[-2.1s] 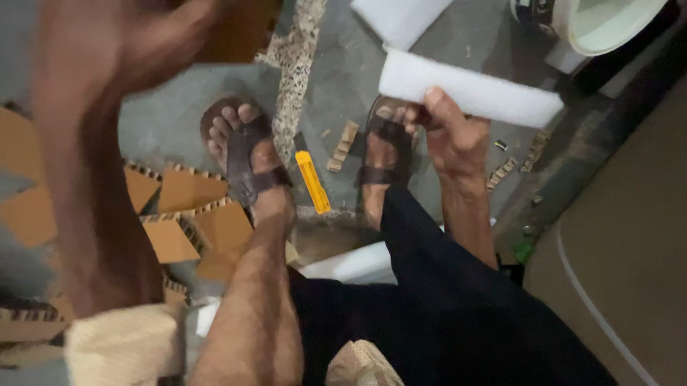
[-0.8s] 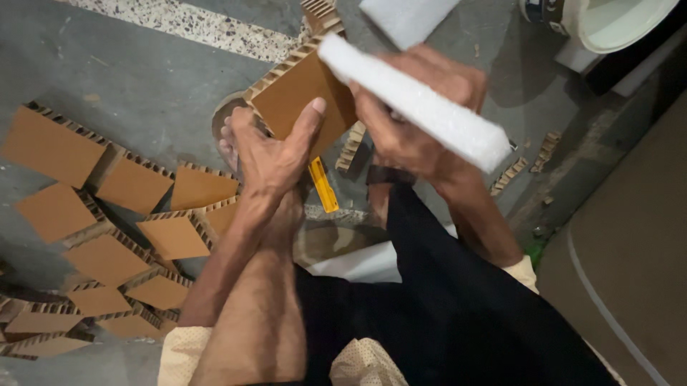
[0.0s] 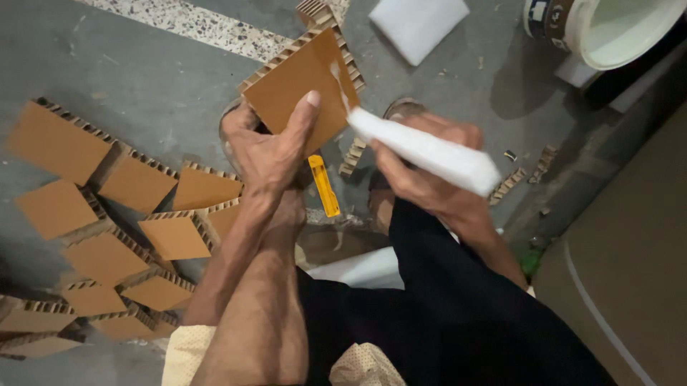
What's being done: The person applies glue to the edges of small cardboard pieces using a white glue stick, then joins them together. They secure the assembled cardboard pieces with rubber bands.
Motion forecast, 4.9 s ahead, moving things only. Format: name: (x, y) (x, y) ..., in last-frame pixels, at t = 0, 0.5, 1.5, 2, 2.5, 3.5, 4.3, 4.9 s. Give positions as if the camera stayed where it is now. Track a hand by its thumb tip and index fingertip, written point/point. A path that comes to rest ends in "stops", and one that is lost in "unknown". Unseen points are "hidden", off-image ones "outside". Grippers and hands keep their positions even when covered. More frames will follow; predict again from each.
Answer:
white foam strip: (425, 151) (420, 132) (489, 143) (492, 139) (495, 118) (469, 136) (461, 143) (448, 155)
narrow honeycomb cardboard scrap: (352, 157) (352, 157) (352, 157) (352, 157) (366, 136) (360, 107) (359, 112) (355, 115)
left hand: (308, 95)/(298, 86) (302, 93)/(294, 87) (335, 0)/outside (357, 133)/(361, 103) (354, 162)/(362, 145) (353, 93)/(358, 72) (341, 143)/(357, 85) (349, 160)/(355, 85)
right hand: (372, 129)/(381, 125) (360, 113)/(372, 112) (421, 141)/(429, 132) (432, 148)/(431, 140) (435, 114)/(450, 107) (411, 132)/(421, 116) (400, 129)/(408, 114) (394, 141)/(393, 124)

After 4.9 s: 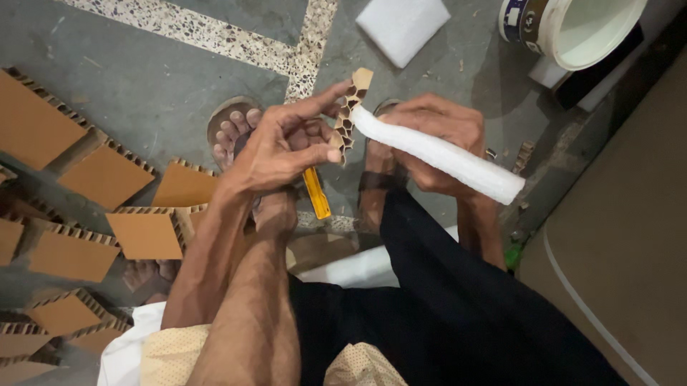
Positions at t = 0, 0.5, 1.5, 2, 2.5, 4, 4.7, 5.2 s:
white foam strip: (438, 154) (415, 164) (414, 196) (470, 151) (598, 87) (666, 5) (648, 33) (480, 131)
narrow honeycomb cardboard scrap: (350, 114) (351, 109) (341, 103) (297, 90) hidden hidden hidden hidden
hinged honeycomb cardboard piece: (73, 150) (73, 150) (73, 150) (73, 150) (73, 150) hidden (292, 67) (351, 49)
left hand: (341, 160)/(347, 87) (344, 156)/(344, 82) (331, 151)/(327, 73) (317, 150)/(316, 87) (295, 200)/(284, 171) unknown
right hand: (385, 142)/(384, 125) (382, 142)/(377, 120) (387, 184)/(377, 173) (443, 125)/(441, 98) (532, 79)/(558, 60) (616, 19)/(634, 8) (652, 36)/(633, 43) (423, 119)/(437, 100)

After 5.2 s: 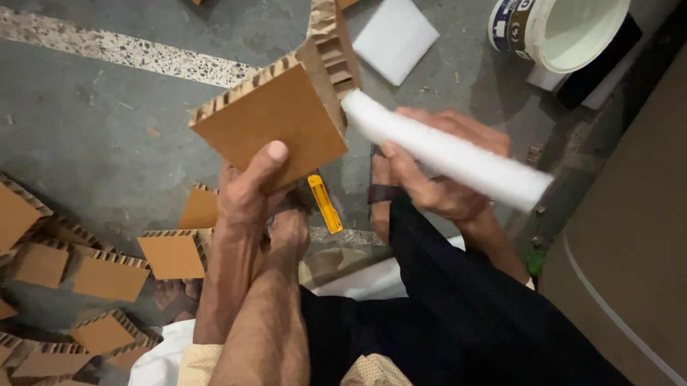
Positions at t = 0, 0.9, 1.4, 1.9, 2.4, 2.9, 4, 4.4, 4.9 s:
white foam strip: (445, 149) (433, 172) (431, 178) (412, 116) (454, 167) (417, 174) (623, 31) outside (615, 14)
hinged honeycomb cardboard piece: (292, 105) (305, 104) (301, 88) (304, 116) (308, 100) (267, 91) (73, 67) stops
left hand: (276, 152)/(280, 120) (276, 160)/(278, 129) (296, 131)/(288, 108) (317, 142)/(307, 116) (307, 138)/(304, 118) (256, 139)/(254, 126) (299, 207)/(287, 214) stops
right hand: (392, 143)/(402, 125) (387, 159)/(388, 149) (380, 164)/(378, 155) (358, 99)/(368, 78) (376, 149)/(377, 151) (371, 175)/(377, 168) (602, 40)/(610, 28) (576, 16)/outside (623, 17)/(615, 27)

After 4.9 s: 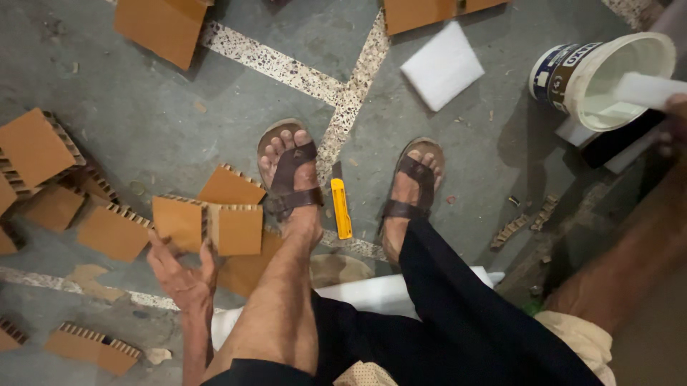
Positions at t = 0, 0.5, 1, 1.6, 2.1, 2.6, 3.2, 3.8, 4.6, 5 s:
white foam strip: (655, 93) (652, 100) (655, 110) (657, 109) (670, 109) outside (521, 174) (574, 127) (548, 227) (482, 188)
hinged honeycomb cardboard piece: (208, 226) (208, 226) (207, 220) (189, 199) (319, 65) (393, 63) (430, 89) (417, 116) (413, 88) (422, 97)
left hand: (312, 204)/(300, 207) (313, 204)/(302, 207) (314, 206)/(304, 208) (315, 208)/(307, 209) (314, 197)/(306, 200) (331, 103)/(331, 71) (358, 144)/(362, 131) (359, 163)/(361, 157) (356, 121)/(358, 97) (384, 130)/(373, 111)
right hand: (662, 98)/(651, 105) (669, 120)/(662, 124) (675, 125)/(668, 131) (672, 133)/(664, 135) (686, 127)/(684, 122) outside (458, 148)/(483, 133) (486, 125)/(512, 96) (481, 189)/(489, 182) (444, 145)/(456, 132)

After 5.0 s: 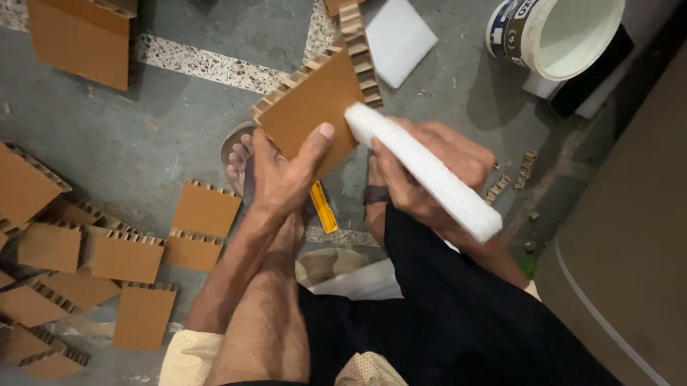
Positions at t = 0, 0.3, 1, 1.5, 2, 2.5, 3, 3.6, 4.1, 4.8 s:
white foam strip: (423, 170) (408, 113) (422, 104) (430, 164) (638, 75) (585, 21) (617, 16) (624, 31) (626, 24) (533, 103)
hinged honeycomb cardboard piece: (319, 99) (317, 110) (311, 95) outside hidden hidden hidden hidden hidden hidden
hinged honeycomb cardboard piece: (201, 228) (201, 228) (201, 228) (201, 228) (201, 228) (200, 241) (108, 171) (246, 125) (288, 128) (297, 57)
left hand: (324, 128)/(312, 110) (328, 135)/(302, 120) (315, 125)/(299, 114) outside (220, 238)/(163, 220) (211, 224)/(158, 213) (159, 203)/(136, 177) (258, 186)/(236, 190) (291, 108)/(257, 64) (287, 103)/(288, 87)
right hand: (377, 135)/(384, 120) (369, 94)/(375, 74) (372, 95)/(385, 78) (392, 166)/(398, 158) (586, 71)/(638, 60) (549, 41)/(582, 14) (621, 29)/(627, 32) (644, 42)/(637, 50) (641, 36)/(636, 41) (503, 111)/(521, 91)

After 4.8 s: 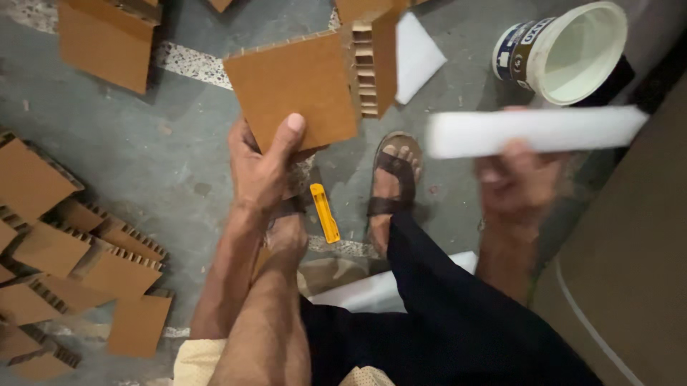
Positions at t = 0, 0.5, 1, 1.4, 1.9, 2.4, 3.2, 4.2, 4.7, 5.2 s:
white foam strip: (535, 131) (448, 164) (441, 130) (434, 184) (431, 146) (519, 158) (610, 47) (488, 167) (426, 159) (427, 130)
hinged honeycomb cardboard piece: (317, 81) (336, 110) (336, 132) (341, 137) (329, 130) (301, 103) (316, 99) (322, 87) (324, 101) (323, 111)
left hand: (297, 119)/(299, 103) (308, 168)/(312, 150) (313, 180)/(324, 152) (309, 179)/(319, 161) (307, 180)/(316, 154) (271, 149)/(284, 126) (274, 131)/(285, 113) (316, 117)/(289, 109) (329, 131)/(323, 119) (330, 137)/(321, 120)
right hand: (506, 137)/(523, 119) (399, 160)/(409, 138) (391, 123)/(406, 107) (387, 175)/(393, 166) (375, 129)/(385, 120) (463, 147)/(478, 145) (577, 54)/(599, 41) (440, 142)/(442, 139) (377, 129)/(389, 111) (373, 106)/(381, 92)

